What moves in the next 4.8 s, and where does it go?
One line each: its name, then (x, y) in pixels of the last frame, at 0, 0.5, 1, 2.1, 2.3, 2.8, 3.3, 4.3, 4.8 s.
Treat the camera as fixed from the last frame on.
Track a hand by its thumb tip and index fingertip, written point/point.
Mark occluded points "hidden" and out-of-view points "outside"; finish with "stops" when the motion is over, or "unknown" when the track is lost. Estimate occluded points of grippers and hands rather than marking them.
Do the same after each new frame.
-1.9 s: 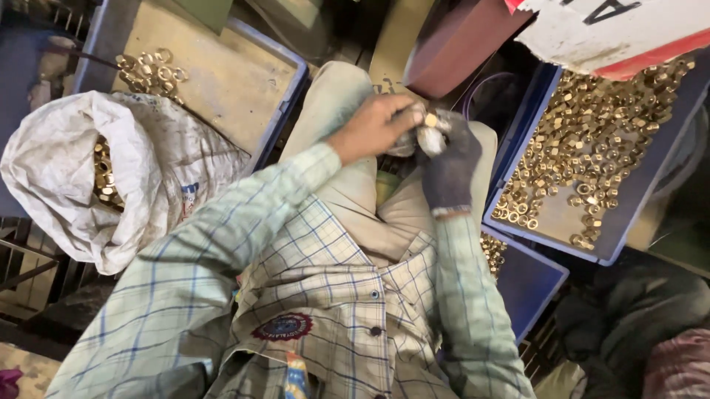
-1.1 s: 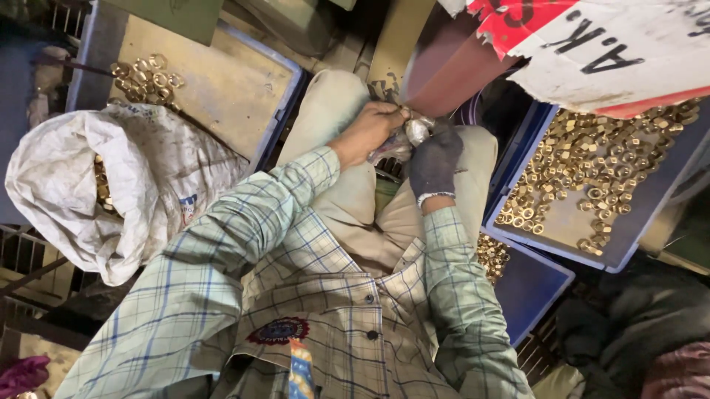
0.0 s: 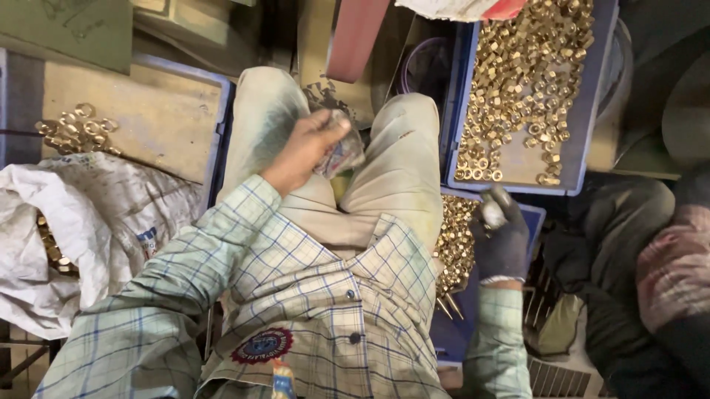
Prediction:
brass hex nut: hidden (335, 152) (355, 151) (343, 109) (336, 96) (331, 96) (341, 111) (349, 118) (332, 93)
left hand: (342, 127)/(345, 132) (342, 150)/(348, 153) (333, 150)/(346, 158) (332, 113)/(336, 124) (327, 96)/(335, 111) (323, 98)/(332, 107) (330, 109)/(336, 122) (331, 105)/(335, 113) (325, 98)/(333, 109)
right hand: (480, 212)/(491, 192) (317, 178)/(331, 111) (350, 161)/(353, 145) (351, 121)/(338, 113) (353, 109)/(338, 103) (341, 105)/(331, 93) (344, 116)/(338, 108) (344, 124)/(342, 115) (352, 107)/(342, 100)

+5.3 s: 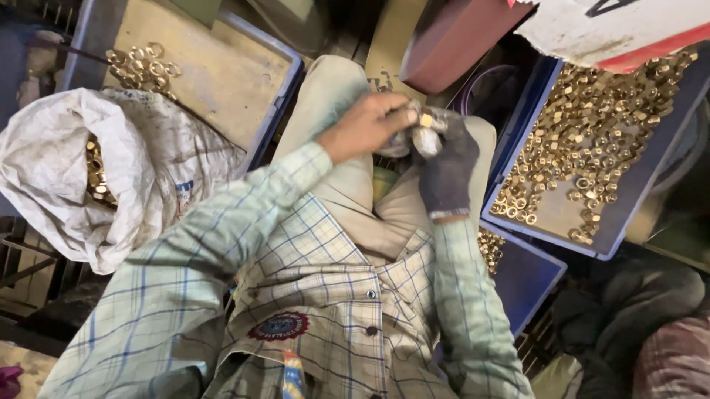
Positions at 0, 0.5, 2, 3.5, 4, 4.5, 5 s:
brass hex nut: (426, 120) (424, 105) (412, 105) (431, 124) hidden hidden hidden
brass hex nut: hidden hidden hidden hidden hidden (494, 191) (413, 175)
left hand: (414, 116)/(412, 121) (410, 108)/(413, 124) (407, 103)/(411, 117) (420, 128)/(429, 129) (401, 113)/(402, 118) (440, 184)/(436, 149) (408, 182)/(409, 176)
right hand: (434, 127)/(424, 119) (429, 122)/(423, 110) (425, 123)/(416, 112) (426, 138)/(433, 125) (506, 257)/(516, 246) (558, 206)/(516, 177) (418, 201)/(422, 178)

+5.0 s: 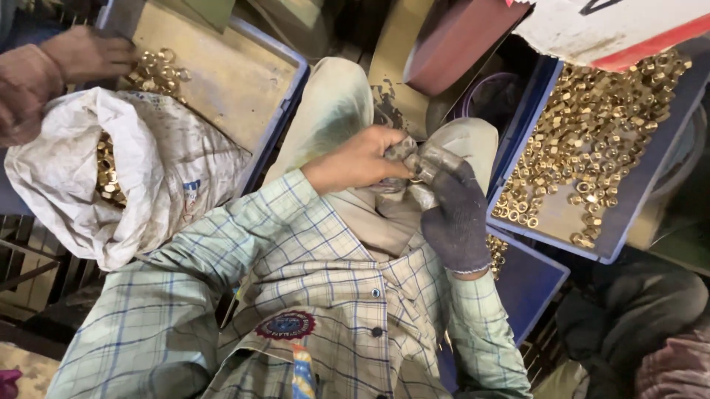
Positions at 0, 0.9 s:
brass hex nut: (414, 164) (431, 123)
left hand: (409, 173)/(410, 167) (416, 122)/(421, 131)
right hand: (418, 187)/(422, 163) (432, 131)/(431, 119)

